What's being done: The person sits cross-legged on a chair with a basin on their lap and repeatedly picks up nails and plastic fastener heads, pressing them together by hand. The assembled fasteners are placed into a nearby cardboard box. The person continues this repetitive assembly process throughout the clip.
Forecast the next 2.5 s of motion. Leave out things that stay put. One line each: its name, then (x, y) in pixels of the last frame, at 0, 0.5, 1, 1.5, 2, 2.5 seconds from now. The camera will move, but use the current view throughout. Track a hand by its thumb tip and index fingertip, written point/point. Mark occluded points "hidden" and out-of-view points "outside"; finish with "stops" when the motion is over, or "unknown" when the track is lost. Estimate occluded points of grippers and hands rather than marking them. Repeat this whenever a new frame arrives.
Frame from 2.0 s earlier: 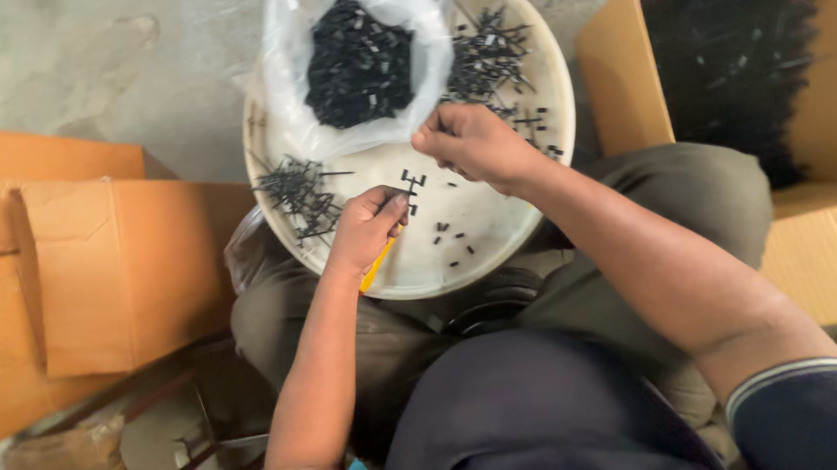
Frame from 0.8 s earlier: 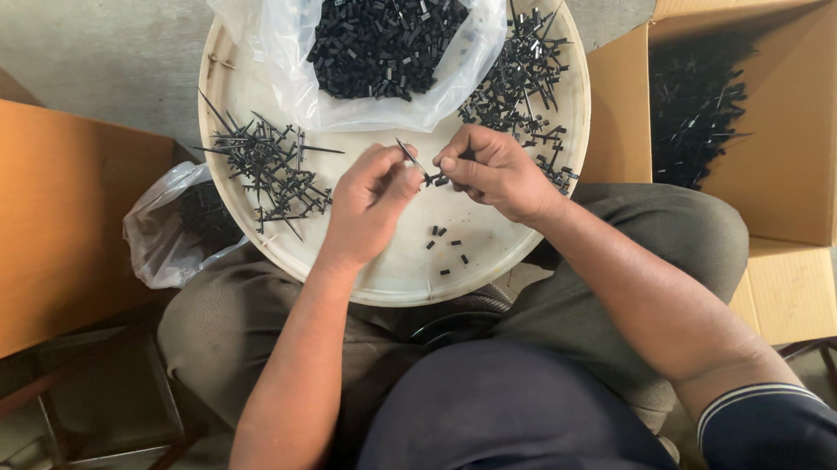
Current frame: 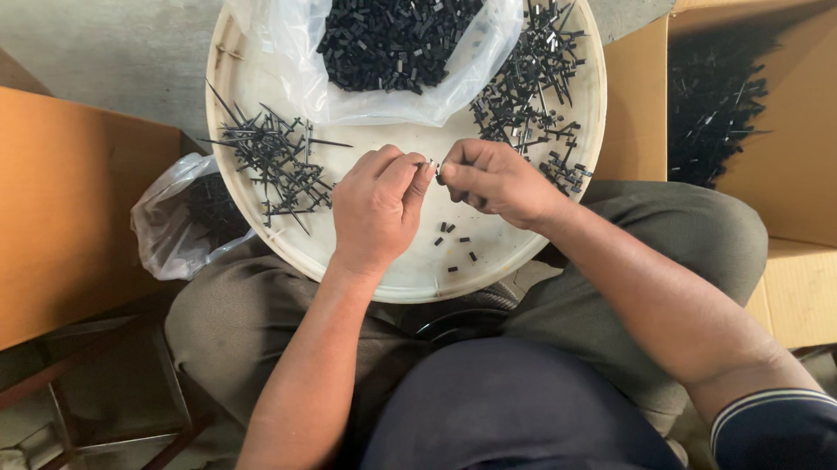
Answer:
black plastic sprue: (435, 171) (414, 180) (444, 188) (434, 178) (418, 211) (391, 199)
handful of small black plastic pieces: hidden (479, 185) (471, 193) (463, 200) (456, 207) (456, 204)
left hand: (432, 168)/(420, 169) (406, 152)/(399, 182) (443, 172)/(420, 191) (433, 164)/(410, 185) (419, 178)/(403, 208) (391, 176)/(388, 207)
right hand: (447, 170)/(448, 181) (469, 160)/(462, 159) (442, 175)/(454, 182) (443, 177)/(447, 193) (432, 221)/(445, 224) (427, 205)/(438, 203)

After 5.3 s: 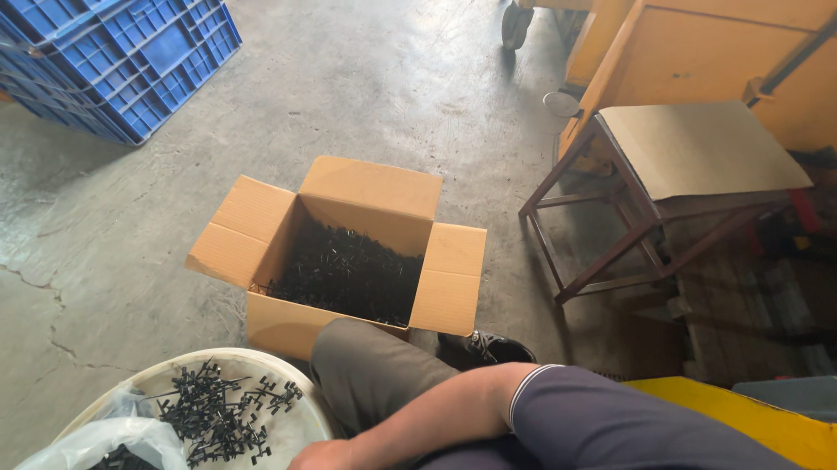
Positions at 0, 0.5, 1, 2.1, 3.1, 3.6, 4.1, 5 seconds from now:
right hand: outside outside outside (301, 469)/outside (306, 432)/(306, 431) (289, 389)/(294, 378) (291, 467)/(296, 455) (301, 425)/(315, 427)

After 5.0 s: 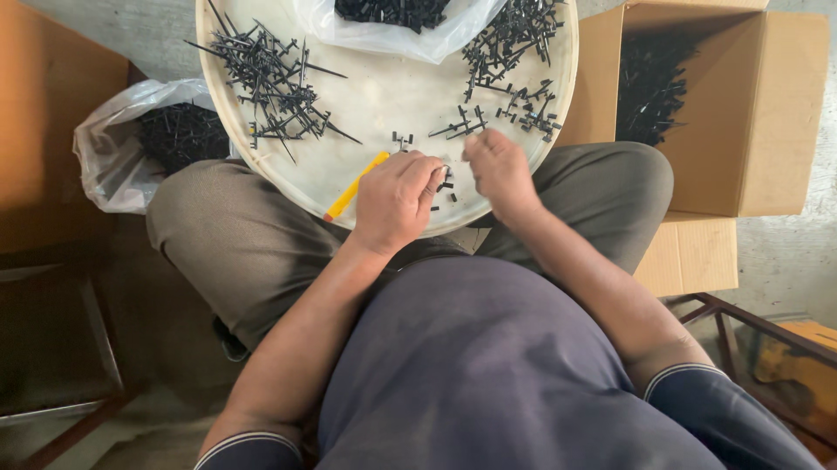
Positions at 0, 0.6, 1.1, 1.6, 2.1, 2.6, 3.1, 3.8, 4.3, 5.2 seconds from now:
black plastic sprue: (443, 176) (432, 165) (414, 171) (431, 175) (427, 172) (406, 190) (414, 203) hidden hidden hidden
black plastic sprue: (403, 141) (403, 141) (403, 141) (403, 141) (403, 141) (403, 141) (403, 141) (388, 193) (404, 198) (430, 206)
left hand: (440, 171)/(436, 168) (425, 156)/(420, 157) (410, 141)/(399, 167) (427, 153)/(418, 167) (425, 158)/(410, 169) (396, 163)/(387, 187) (413, 200)/(397, 215) (388, 177)/(367, 158) (376, 165)/(378, 158) (429, 194)/(427, 193)
right hand: (468, 143)/(469, 159) (447, 168)/(448, 166) (445, 177)/(454, 179) (446, 170)/(446, 167) (455, 166)/(450, 177) (423, 199)/(436, 197) (422, 202)/(428, 213) (456, 166)/(448, 176) (449, 158)/(443, 178) (451, 192)/(453, 189)

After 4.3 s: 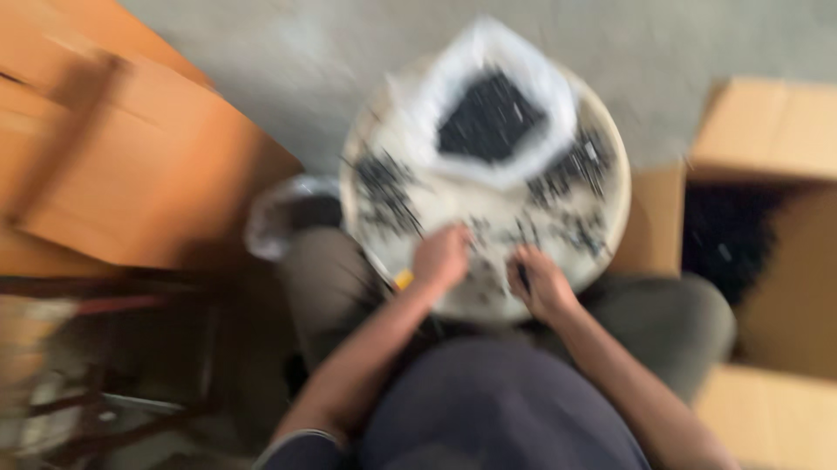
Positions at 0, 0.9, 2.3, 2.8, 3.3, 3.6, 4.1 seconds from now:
black plastic sprue: (475, 266) (486, 273) (484, 280) (479, 258) (489, 268) (494, 274) (481, 276)
left hand: (464, 241)/(467, 237) (501, 268)/(500, 268) (493, 256)/(483, 272) (485, 249)/(474, 258) (489, 264)/(500, 260) (502, 272)/(490, 275) (499, 273)/(485, 277)
right hand: (525, 246)/(517, 262) (523, 275)/(526, 274) (515, 284)/(521, 285) (525, 273)/(519, 277) (507, 272)/(519, 273) (522, 262)/(522, 273) (506, 277)/(502, 289)

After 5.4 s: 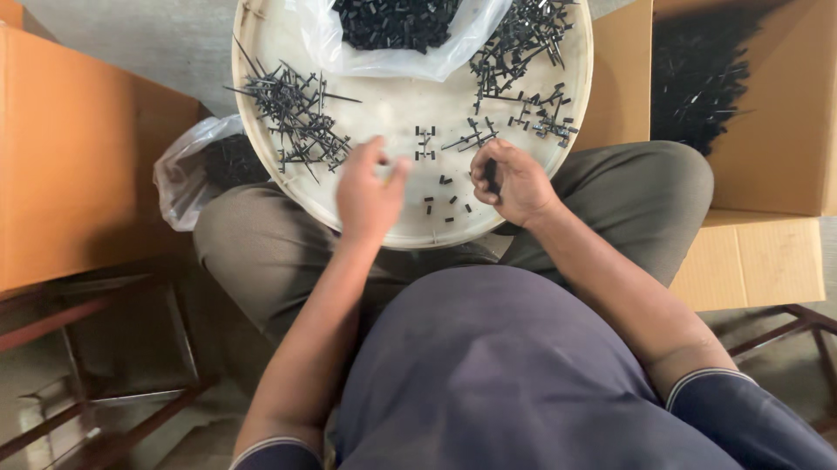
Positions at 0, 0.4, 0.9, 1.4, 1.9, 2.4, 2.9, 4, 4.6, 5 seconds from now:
black plastic sprue: (425, 142) (430, 132) (449, 188) (446, 195) (443, 200) (461, 204) (451, 170) hidden hidden hidden
black plastic sprue: (475, 136) (475, 136) (475, 136) (475, 136) (475, 136) (475, 136) (475, 136) (475, 136) (472, 119) (472, 120)
handful of small black plastic pieces: (490, 175) (490, 183) (489, 187) (489, 190) hidden hidden hidden (485, 185) (509, 151) (510, 151)
left hand: (404, 159)/(378, 138) (429, 132)/(420, 141) (448, 183)/(441, 189) (447, 199)/(450, 192) (438, 178)/(433, 198) (457, 185)/(449, 196) (457, 176)/(445, 184) (342, 136)/(334, 148) (448, 138)/(446, 132) (446, 146)/(437, 132)
right hand: (495, 144)/(489, 158) (484, 152)/(475, 168) (454, 180)/(457, 187) (485, 165)/(482, 180) (470, 195)/(477, 198) (483, 187)/(482, 189) (462, 177)/(474, 178) (468, 161)/(472, 166) (514, 118)/(508, 133) (510, 117)/(505, 133)

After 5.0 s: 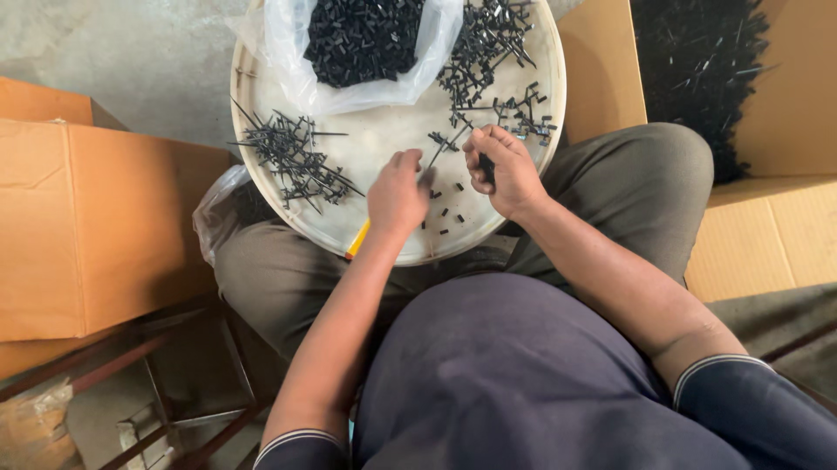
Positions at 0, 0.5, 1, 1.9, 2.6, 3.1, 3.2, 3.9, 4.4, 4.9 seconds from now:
black plastic sprue: (441, 146) (422, 147) (448, 213) (469, 197) (445, 207) (453, 196) (449, 201) (437, 203) (449, 214) (446, 206)
handful of small black plastic pieces: (487, 167) (480, 181) hidden hidden (492, 195) (486, 199) (485, 200) (476, 207) stops
left hand: (429, 172)/(418, 160) (423, 163)/(416, 166) (440, 226)/(435, 225) (457, 210)/(448, 208) (448, 204)/(443, 210) (442, 201)/(435, 209) (437, 192)/(435, 207) (429, 199)/(429, 201) (439, 206)/(438, 210) (439, 203)/(433, 201)
right hand: (479, 135)/(478, 151) (467, 148)/(471, 157) (451, 191)/(456, 187) (472, 177)/(477, 192) (477, 171)/(479, 185) (458, 200)/(462, 206) (458, 206)/(470, 209) (465, 177)/(456, 196) (447, 204)/(456, 209) (460, 185)/(463, 204)

